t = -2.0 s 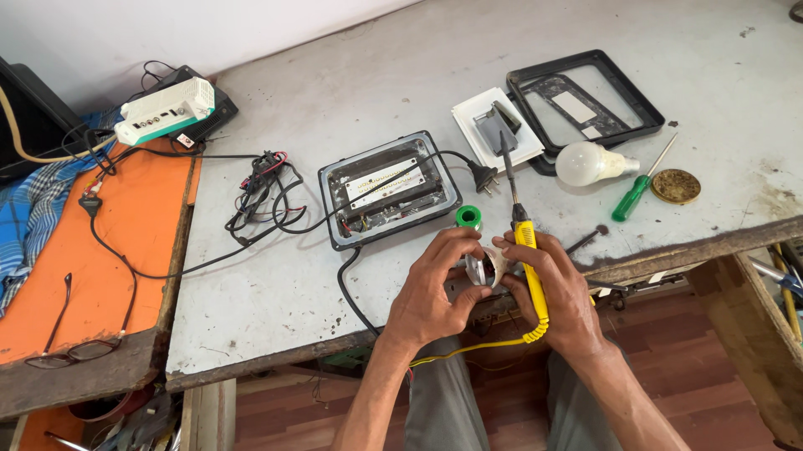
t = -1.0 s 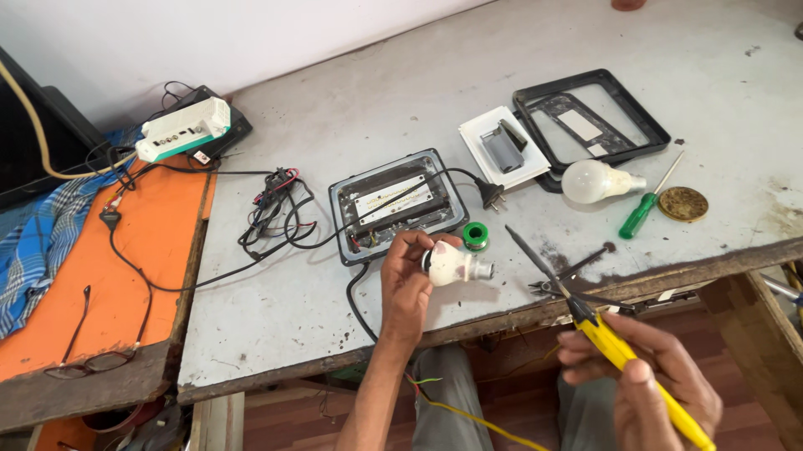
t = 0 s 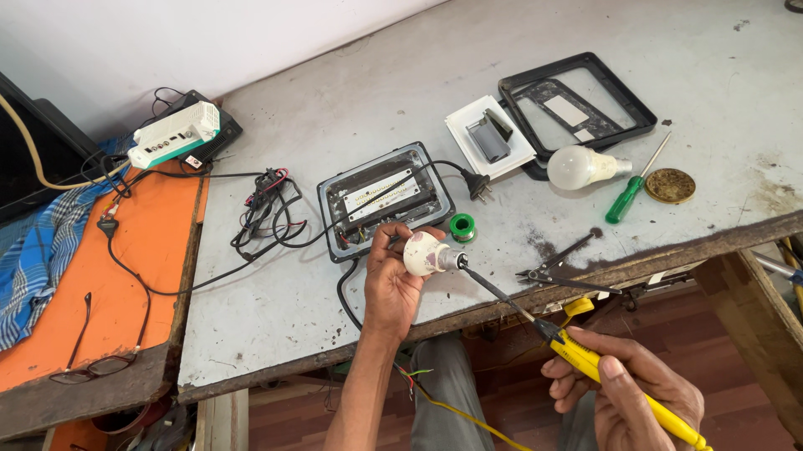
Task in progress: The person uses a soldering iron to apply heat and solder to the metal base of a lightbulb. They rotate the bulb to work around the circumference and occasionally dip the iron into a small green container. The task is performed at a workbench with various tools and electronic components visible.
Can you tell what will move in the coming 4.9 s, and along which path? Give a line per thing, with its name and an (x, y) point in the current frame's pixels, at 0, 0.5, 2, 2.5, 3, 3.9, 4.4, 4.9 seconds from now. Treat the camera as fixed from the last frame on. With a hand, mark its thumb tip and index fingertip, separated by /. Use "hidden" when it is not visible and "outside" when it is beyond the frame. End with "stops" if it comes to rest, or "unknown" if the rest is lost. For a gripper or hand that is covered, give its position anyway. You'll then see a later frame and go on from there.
left hand: (407, 268)/(406, 232) (409, 266)/(408, 232) (411, 267)/(410, 232) (410, 268)/(409, 233) (421, 250)/(422, 232) (402, 242)/(415, 229) stops
right hand: (613, 355)/(582, 336) (602, 359)/(578, 338) (594, 359)/(573, 334) (594, 361)/(570, 335) (614, 351)/(588, 325) (587, 367)/(567, 337) stops

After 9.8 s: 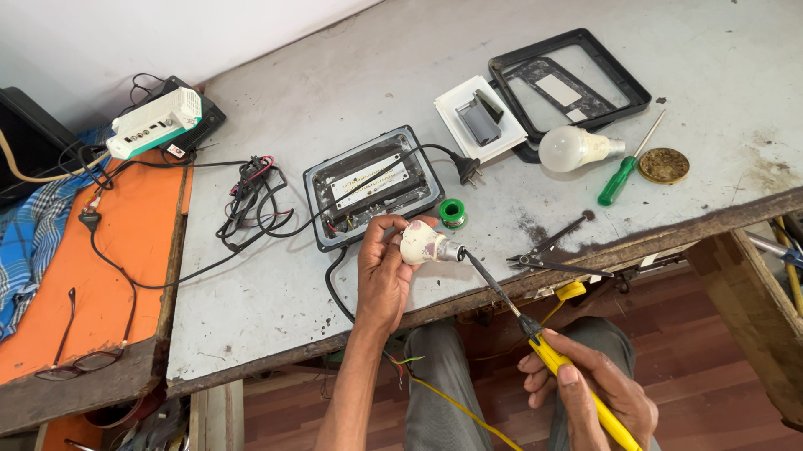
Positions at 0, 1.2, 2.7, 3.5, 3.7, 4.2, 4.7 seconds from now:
yellow soldering iron: (545, 351) (542, 349) (537, 347) (534, 357) (529, 362) (531, 357) (535, 356)
right hand: (570, 357)/(556, 336) (562, 358)/(550, 331) (552, 355)/(540, 332) (546, 365)/(538, 337) (541, 373)/(531, 344) (546, 367)/(536, 339) (551, 365)/(540, 334)

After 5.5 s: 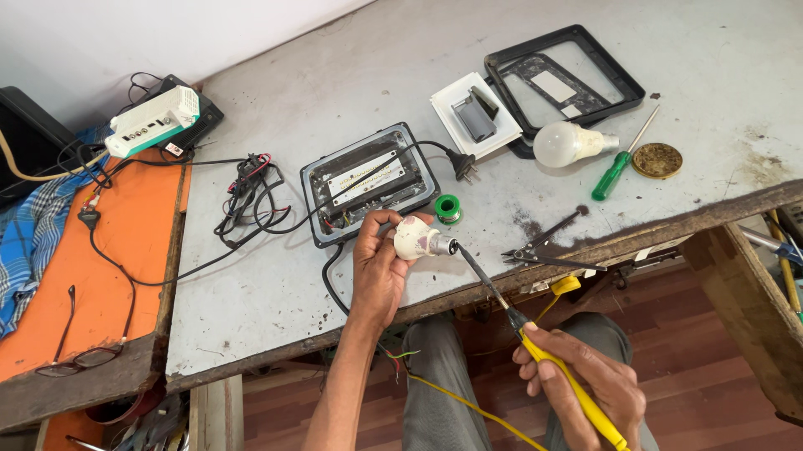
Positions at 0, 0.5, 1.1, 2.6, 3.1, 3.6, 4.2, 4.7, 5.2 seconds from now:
yellow soldering iron: (537, 347) (537, 345) (523, 352) (527, 360) (529, 358) (541, 349) (559, 347) (663, 313) (731, 216)
white bulb housing with metal base: (420, 239) (422, 239) (423, 240) (422, 241) (421, 240) (426, 242) (447, 254) stops
left hand: (397, 229)/(402, 221) (398, 229)/(403, 220) (398, 229)/(402, 220) (402, 239)/(401, 220) (405, 243)/(401, 220) (406, 238)/(405, 223) (415, 261)/(450, 244) (452, 271)/(448, 230) (449, 267)/(448, 239)
right hand: (550, 357)/(536, 327) (553, 354)/(539, 326) (533, 361)/(522, 331) (537, 367)/(528, 341) (543, 366)/(531, 338) (562, 365)/(548, 330) (581, 355)/(567, 327) (686, 316)/(676, 287) (743, 203)/(723, 195)

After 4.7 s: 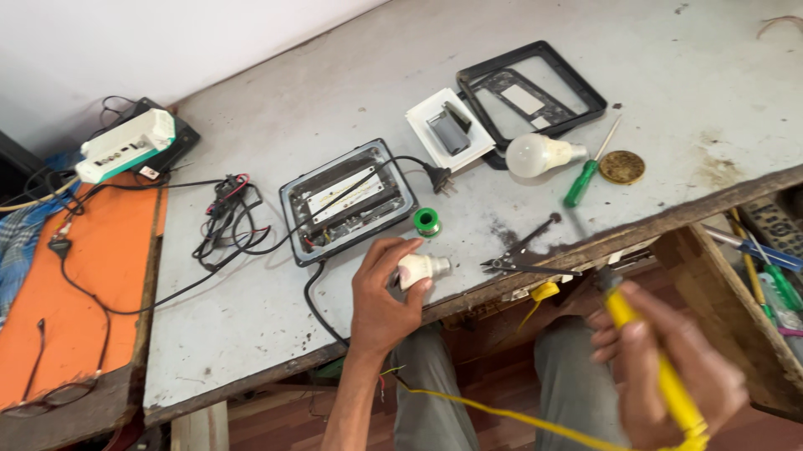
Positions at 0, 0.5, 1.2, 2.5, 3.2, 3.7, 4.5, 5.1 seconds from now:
yellow soldering iron: (621, 311) (677, 216) (670, 220) (514, 397) stops
white bulb housing with metal base: (420, 268) (417, 265) (404, 291) (423, 297) stops
left hand: (426, 282)/(420, 242) (423, 278)/(421, 251) (416, 305)/(411, 273) (431, 309)/(425, 281) stops
right hand: (642, 313)/(632, 285) (686, 204)/(669, 198) (681, 208)/(667, 201) (522, 411)/(516, 384) (511, 408)/(507, 385) (511, 406)/(507, 383) (523, 402)/(512, 376) (527, 400)/(517, 379)

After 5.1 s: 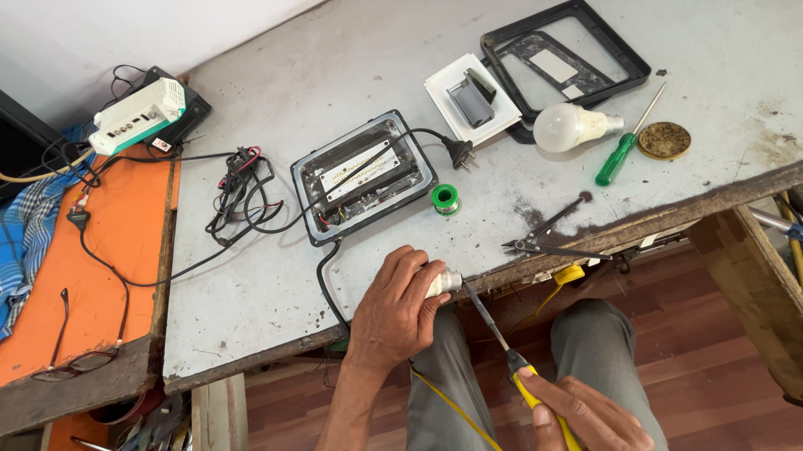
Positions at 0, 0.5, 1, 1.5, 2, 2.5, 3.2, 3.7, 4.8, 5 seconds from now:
yellow soldering iron: (527, 385) (558, 368) (563, 356) (561, 350) (530, 352) (531, 353) (539, 351) (531, 354) stops
white bulb housing with metal base: (442, 282) (442, 282) (437, 280) (419, 268) (383, 258) stops
left hand: (451, 295)/(442, 265) (450, 294)/(440, 264) (450, 289)/(438, 263) (444, 280)/(415, 246) (369, 252)/(369, 235) (367, 248)/(374, 235) (365, 241)/(371, 237) (364, 242)/(373, 237) (374, 240)/(382, 240) (375, 241)/(383, 239)
right hand: (545, 389)/(535, 367) (587, 374)/(562, 357) (595, 359)/(563, 339) (594, 350)/(561, 331) (565, 354)/(529, 332) (568, 355)/(533, 335) (575, 354)/(541, 333) (567, 359)/(533, 338) stops

